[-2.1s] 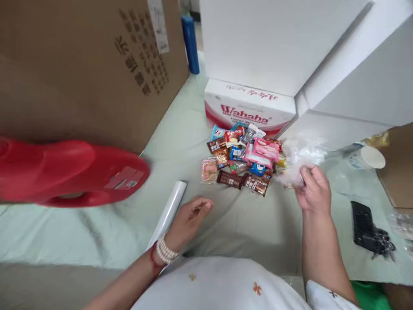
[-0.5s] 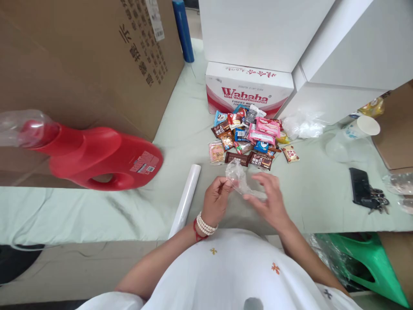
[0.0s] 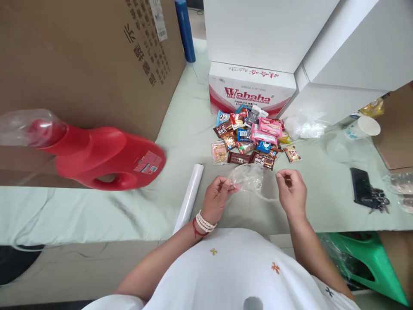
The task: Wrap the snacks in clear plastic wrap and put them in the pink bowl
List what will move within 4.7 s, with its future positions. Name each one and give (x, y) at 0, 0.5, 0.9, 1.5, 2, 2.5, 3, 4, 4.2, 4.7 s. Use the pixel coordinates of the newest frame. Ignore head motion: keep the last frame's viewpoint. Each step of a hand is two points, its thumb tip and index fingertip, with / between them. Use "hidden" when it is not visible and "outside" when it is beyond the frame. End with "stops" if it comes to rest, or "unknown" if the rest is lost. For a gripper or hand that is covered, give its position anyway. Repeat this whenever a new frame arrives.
clear plastic wrap sheet: (250, 179) (243, 188) (245, 193) (241, 188) (249, 191) (258, 191) (247, 189) (237, 185) (236, 187) (241, 192)
left hand: (232, 180)/(231, 185) (231, 188)/(231, 192) (217, 183)/(214, 186) (227, 191)/(225, 197) (245, 192)/(241, 194) (234, 183)/(231, 188) (244, 185)/(240, 189) (227, 188)/(225, 193) (222, 186)/(220, 192) (230, 189)/(230, 194)
right hand: (276, 174)/(278, 175) (254, 188)/(252, 189) (275, 195)/(273, 195) (260, 195)/(262, 196) (264, 203)/(265, 204) (273, 198)/(276, 199) (266, 201)/(268, 202) (242, 188)/(244, 192) (246, 193)/(247, 194) (253, 188)/(250, 195)

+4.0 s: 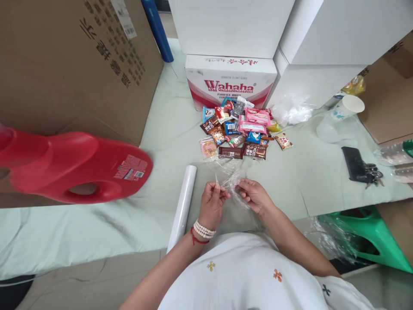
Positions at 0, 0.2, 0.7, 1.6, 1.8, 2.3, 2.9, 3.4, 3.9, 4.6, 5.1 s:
clear plastic wrap sheet: (230, 179) (229, 181) (234, 185) (232, 186) (233, 183) (238, 183) (237, 185) (238, 184) (236, 189) (255, 196) (255, 198)
left hand: (220, 183)/(219, 189) (215, 182)/(213, 189) (223, 184)/(224, 189) (223, 181)/(219, 189) (218, 181)/(215, 188) (216, 180)/(214, 187) (216, 178)/(214, 183) (218, 181)/(217, 189) (211, 187)/(217, 196) (235, 196)/(229, 178) (233, 199)/(225, 180)
right hand: (235, 181)/(238, 185) (240, 185)/(242, 187) (247, 179)/(246, 188) (242, 185)/(241, 195) (247, 187)/(250, 199) (261, 179)/(252, 182) (258, 189)/(259, 196) (261, 182)/(264, 190) (259, 189)/(259, 189) (280, 203)/(283, 206) (293, 199)/(297, 203)

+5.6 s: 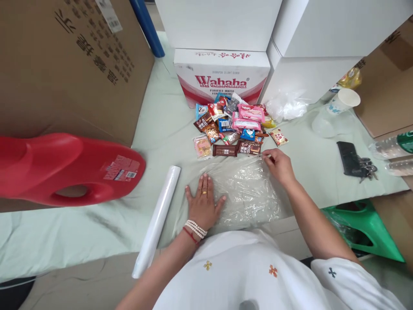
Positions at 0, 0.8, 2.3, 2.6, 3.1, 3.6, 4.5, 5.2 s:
clear plastic wrap sheet: (245, 189) (244, 195) (238, 197) (236, 189) (236, 184) (225, 184) (236, 180) (233, 174)
brown choco snack packet: (249, 148) (248, 148) (237, 188) (237, 188) (237, 188) (225, 187) (233, 180) (225, 172)
left hand: (223, 196)/(212, 178) (219, 201)/(220, 184) (204, 235)/(219, 222) (207, 205)/(213, 201) (209, 184)/(202, 168) (214, 178)/(215, 172) (229, 181)/(222, 172) (222, 180)/(215, 183)
right hand: (265, 157)/(262, 155) (250, 155)/(252, 146) (264, 224)/(257, 219) (267, 198)/(263, 202) (238, 175)/(228, 165) (223, 182)/(215, 181) (252, 173)/(253, 171) (260, 185)/(254, 185)

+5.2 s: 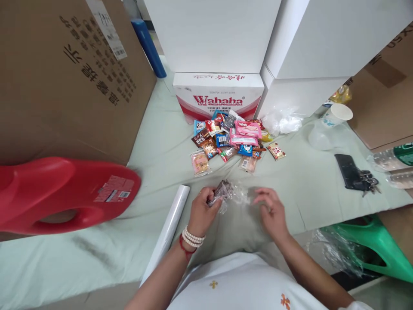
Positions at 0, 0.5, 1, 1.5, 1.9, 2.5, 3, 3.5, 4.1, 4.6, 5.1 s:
clear plastic wrap sheet: (231, 192) (231, 190) (223, 185) (284, 157) (324, 138) (323, 140) stops
clear plastic wrap sheet: hidden hidden hidden hidden hidden (294, 112) (235, 206) (230, 204) (230, 203) (234, 203) (242, 196)
brown choco snack packet: (223, 189) (221, 190) (222, 185) (285, 156) (324, 139) (323, 140) stops
left hand: (220, 198)/(212, 201) (218, 200)/(213, 204) (219, 192)/(219, 180) (211, 213)/(208, 206) (211, 215)/(206, 210) (215, 217)/(216, 218) (234, 201)/(235, 206) (228, 202)/(230, 202) (225, 208)/(230, 200) (236, 205)/(233, 208) (208, 195)/(207, 199)
right hand: (260, 202)/(254, 202) (244, 186)/(239, 184) (221, 207)/(222, 189) unknown

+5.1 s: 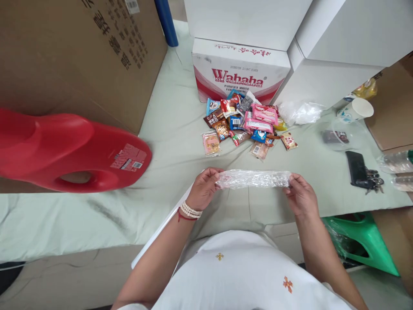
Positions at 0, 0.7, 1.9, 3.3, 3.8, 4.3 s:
clear plastic wrap sheet: (253, 179) (261, 176) (251, 173) (251, 168) (249, 162) (240, 167)
roll of plastic wrap: (165, 226) (178, 210) (117, 195) stops
left hand: (222, 174)/(218, 178) (186, 212)/(180, 203) (247, 189)/(241, 186) (235, 155)/(231, 160) (236, 157)/(232, 162) (213, 155)/(207, 162)
right hand: (288, 177)/(288, 177) (246, 181)/(238, 178) (250, 172)/(249, 172) (273, 158)/(273, 163) (273, 157)/(278, 158) (272, 158)/(273, 164)

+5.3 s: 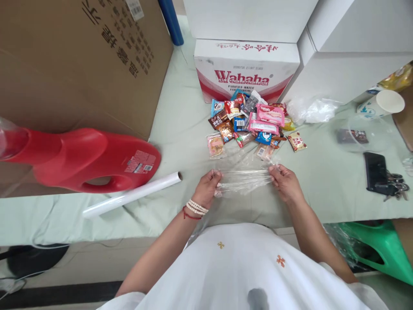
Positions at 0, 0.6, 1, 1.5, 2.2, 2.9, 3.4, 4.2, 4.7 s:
clear plastic wrap sheet: (244, 179) (244, 183) (258, 191) (246, 186) (232, 186) (246, 187) (246, 187) (238, 191) (239, 178)
clear packet of pinkish snack: (265, 152) (265, 152) (265, 152) (265, 153) (271, 179) (297, 141) (299, 152) (235, 186) (235, 186)
small cream and brown snack packet: (296, 141) (296, 141) (296, 141) (296, 141) (296, 141) (300, 138) (305, 151) (246, 185) (246, 185)
left hand: (224, 170)/(221, 176) (209, 181)/(203, 176) (238, 196)/(238, 174) (229, 197)/(229, 180) (207, 183)/(211, 174) (222, 195)/(226, 180) (214, 195)/(218, 182) (202, 223)/(218, 207) (209, 180)/(209, 184)
right hand: (268, 167)/(270, 171) (275, 185)/(278, 188) (294, 199)/(297, 200) (258, 145)/(272, 143) (270, 187)/(269, 170) (297, 143)/(303, 138) (300, 160)/(307, 154) (256, 222)/(250, 204) (270, 184)/(267, 187)

